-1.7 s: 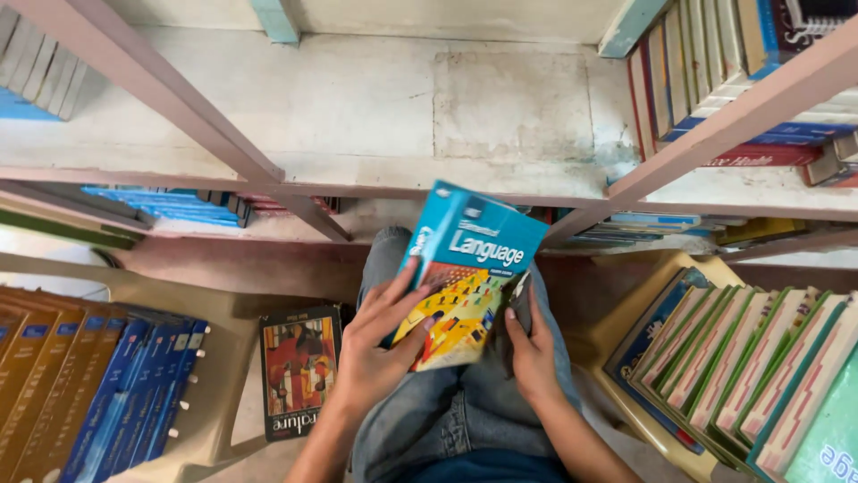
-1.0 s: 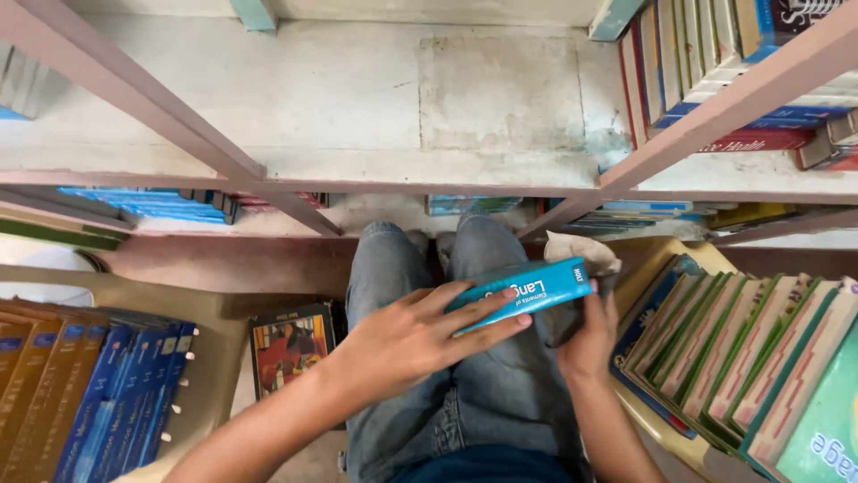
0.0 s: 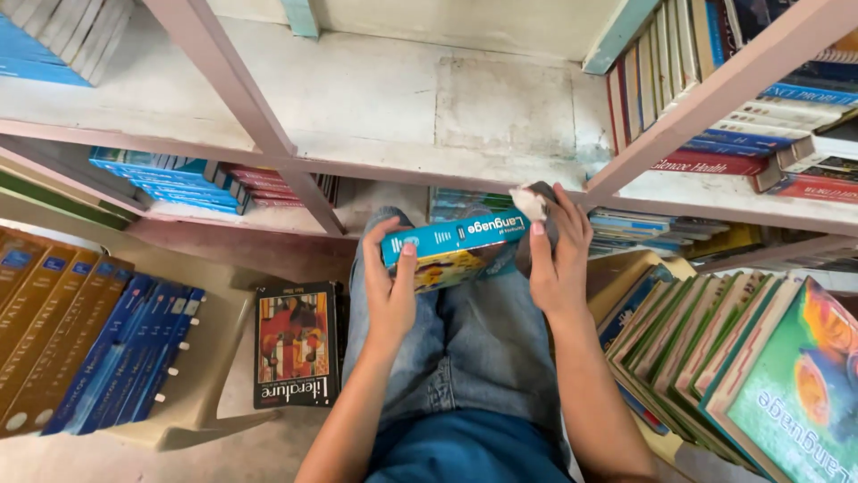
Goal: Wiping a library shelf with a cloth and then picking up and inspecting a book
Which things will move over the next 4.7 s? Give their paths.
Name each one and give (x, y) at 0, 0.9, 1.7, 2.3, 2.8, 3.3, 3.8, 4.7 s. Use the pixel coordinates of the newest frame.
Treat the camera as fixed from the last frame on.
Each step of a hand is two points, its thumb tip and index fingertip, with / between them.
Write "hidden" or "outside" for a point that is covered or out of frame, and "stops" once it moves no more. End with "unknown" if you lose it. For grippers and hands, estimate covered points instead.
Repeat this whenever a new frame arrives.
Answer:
teal Language textbook with yellow cover art: (453, 251) (455, 261) (446, 263) (463, 262) (486, 251) (482, 266) (461, 232) (465, 219)
round dark gray and white cloth: (536, 208) (542, 241) (549, 243) (535, 240) (526, 295) (535, 312) (535, 234) (551, 224)
left hand: (410, 246)/(400, 222) (406, 261)/(416, 249) (393, 275)/(398, 245) (427, 280)/(389, 243) (459, 278)/(408, 245) (487, 314)/(494, 314) (491, 307)/(507, 298) (466, 292)/(446, 242)
right hand: (534, 224)/(524, 196) (446, 229)/(460, 232) (453, 236)/(467, 230) (483, 249)/(491, 217) (545, 290)/(550, 275) (529, 267)/(523, 271) (512, 243)/(509, 240) (533, 224)/(546, 215)

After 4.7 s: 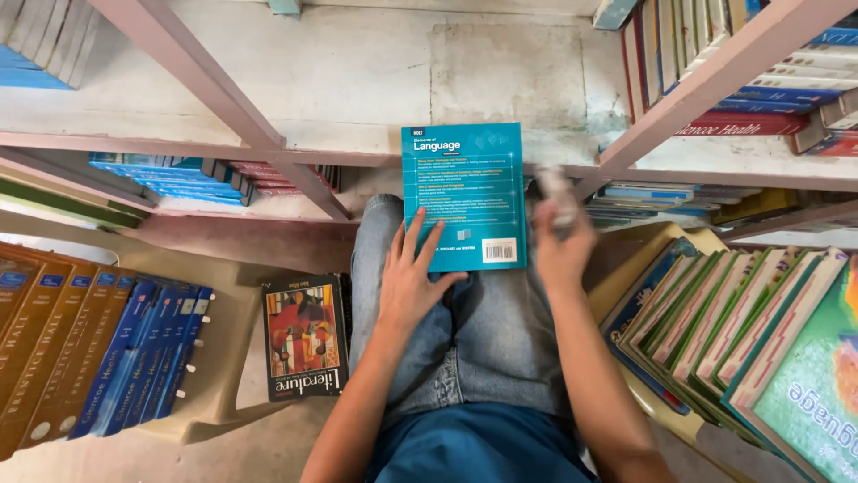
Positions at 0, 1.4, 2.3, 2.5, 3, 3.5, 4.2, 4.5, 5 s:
round dark gray and white cloth: (556, 199) (468, 165) (437, 151) (437, 163) (440, 190) (447, 218) (447, 156) (455, 232) (454, 185)
left hand: (467, 273)/(444, 222) (451, 254)/(429, 212) (442, 253)/(408, 208) (440, 254)/(406, 209) stops
right hand: (537, 199)/(551, 189) (432, 175)/(428, 141) (401, 160)/(398, 123) (402, 174)/(399, 139) (408, 205)/(400, 170) (412, 235)/(404, 198) (408, 167)/(410, 129) (420, 250)/(416, 212) (427, 180)/(426, 156)

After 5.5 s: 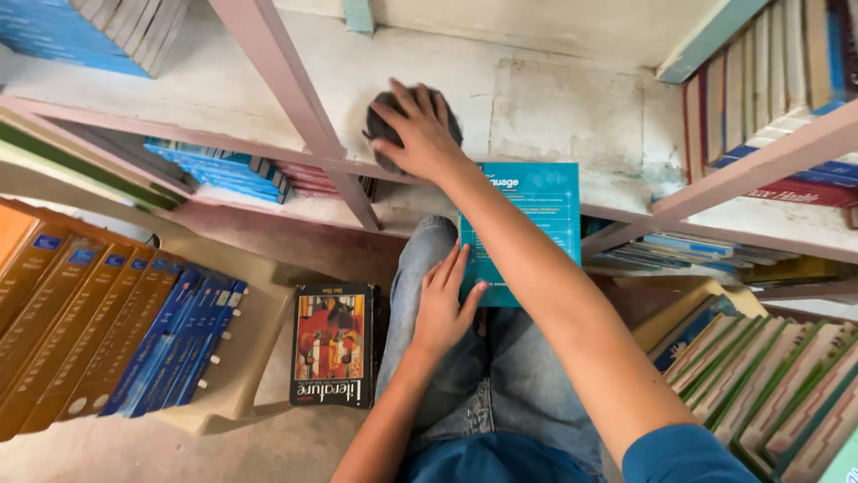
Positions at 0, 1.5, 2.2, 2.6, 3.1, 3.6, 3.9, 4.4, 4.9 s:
teal Language textbook with yellow cover art: (523, 232) (539, 238) (607, 157) (564, 166) (548, 155) (516, 141) (499, 133) (475, 115) (464, 70)
round dark gray and white cloth: (413, 130) (415, 142) (415, 142) (415, 142) (415, 135) (379, 125) (377, 105) stops
left hand: (485, 287)/(466, 247) (540, 238)/(518, 191) (531, 190)/(484, 125) (502, 199)/(464, 164) (474, 213)/(449, 156) (460, 213)/(426, 142) (459, 193)/(449, 152) (425, 163)/(426, 132) (411, 126)/(415, 90)
right hand: (375, 146)/(373, 106) (550, 247)/(560, 238) (586, 192)/(610, 160) (546, 205)/(539, 179) (535, 219)/(515, 181) (490, 197)/(478, 171) (489, 191)/(516, 141) (514, 183)/(528, 146) (505, 137)/(517, 110)

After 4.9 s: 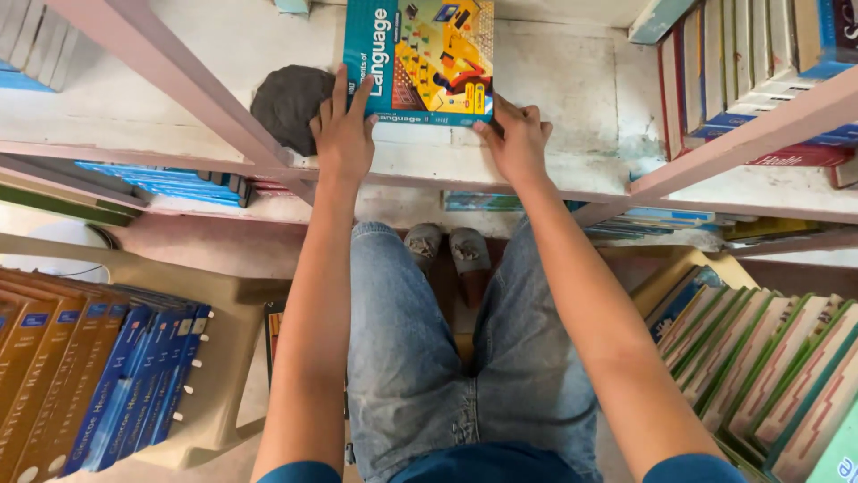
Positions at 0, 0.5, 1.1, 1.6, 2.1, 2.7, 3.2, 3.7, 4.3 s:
round dark gray and white cloth: (295, 109) (295, 109) (292, 115) (348, 144) (417, 181) (440, 162) (459, 123) (443, 159) (443, 159)
left hand: (370, 120)/(369, 78) (361, 114)/(361, 72) (367, 126)/(311, 97) (430, 180)/(372, 152) (426, 208)/(440, 196) (393, 189)/(377, 167) (394, 203)/(380, 182) (445, 240)/(406, 180) (623, 324)/(613, 231)
right hand: (475, 127)/(487, 94) (473, 127)/(481, 99) (469, 124)/(484, 94) (471, 128)/(485, 93) (473, 200)/(470, 138) (460, 170)/(465, 156) (451, 170)/(452, 150) (461, 215)/(497, 161) (692, 355)/(822, 319)

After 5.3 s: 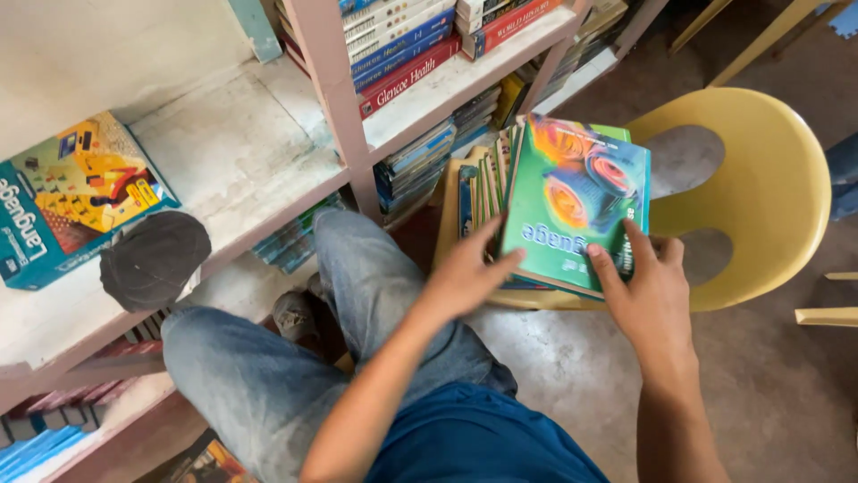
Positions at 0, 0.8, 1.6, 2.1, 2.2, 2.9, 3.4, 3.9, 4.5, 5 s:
round dark gray and white cloth: (155, 259) (155, 259) (155, 259) (155, 259) (155, 259) (155, 259) (155, 259) (155, 259) (151, 269) (228, 191)
green Language Fourth Course textbook: (576, 205) (561, 208) (559, 213) (517, 218) (488, 220) (304, 289) (317, 304) stops
left hand: (520, 256)/(505, 213) (519, 286)/(513, 272) (493, 244)/(466, 205) (442, 276)/(416, 229) (405, 289)/(376, 243) (233, 389)/(201, 371) (248, 389)/(222, 370) (232, 372)/(203, 364) (212, 323)/(193, 328) (213, 324)/(192, 328)
right hand: (594, 252)/(631, 225) (631, 210)/(652, 172) (630, 275)/(632, 275) (591, 281)/(578, 255) (560, 280)/(549, 250) (352, 300)/(337, 276) (356, 308)/(365, 292) (308, 249)/(307, 228) (201, 301)/(145, 276) (274, 210)/(235, 199)

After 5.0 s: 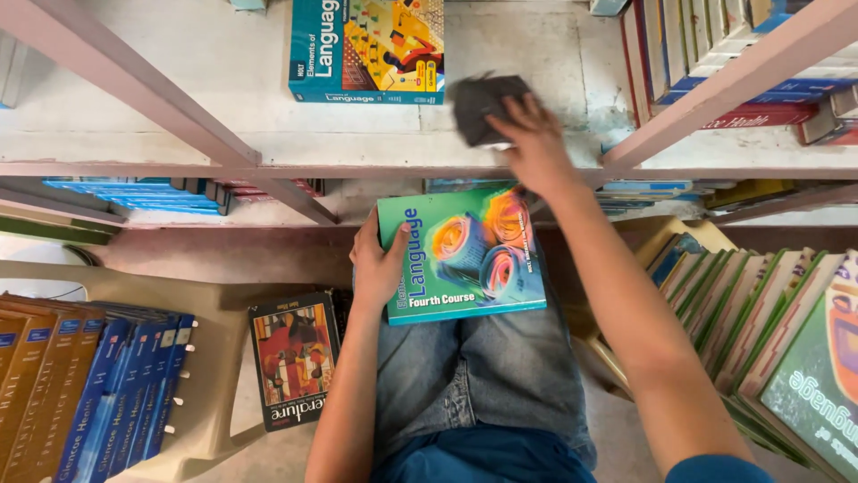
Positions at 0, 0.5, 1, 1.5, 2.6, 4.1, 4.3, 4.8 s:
round dark gray and white cloth: (492, 110) (544, 112) (539, 118) (539, 118) (539, 118) (463, 155) (464, 133) (461, 226)
green Language Fourth Course textbook: (461, 255) (464, 253) (464, 264) (467, 205) (445, 186) stops
left hand: (409, 224)/(380, 207) (416, 223)/(381, 206) (417, 248)/(379, 208) (348, 247)/(380, 218) (406, 199)/(377, 172) (399, 183)/(374, 151) (406, 193)/(375, 153) (411, 198)/(378, 157)
right hand: (505, 152)/(487, 119) (523, 150)/(536, 117) (451, 233)/(477, 216) (510, 187)/(522, 184) (489, 188)/(499, 207) (424, 171)/(428, 122) (429, 139)/(427, 96) (419, 256)/(416, 209)

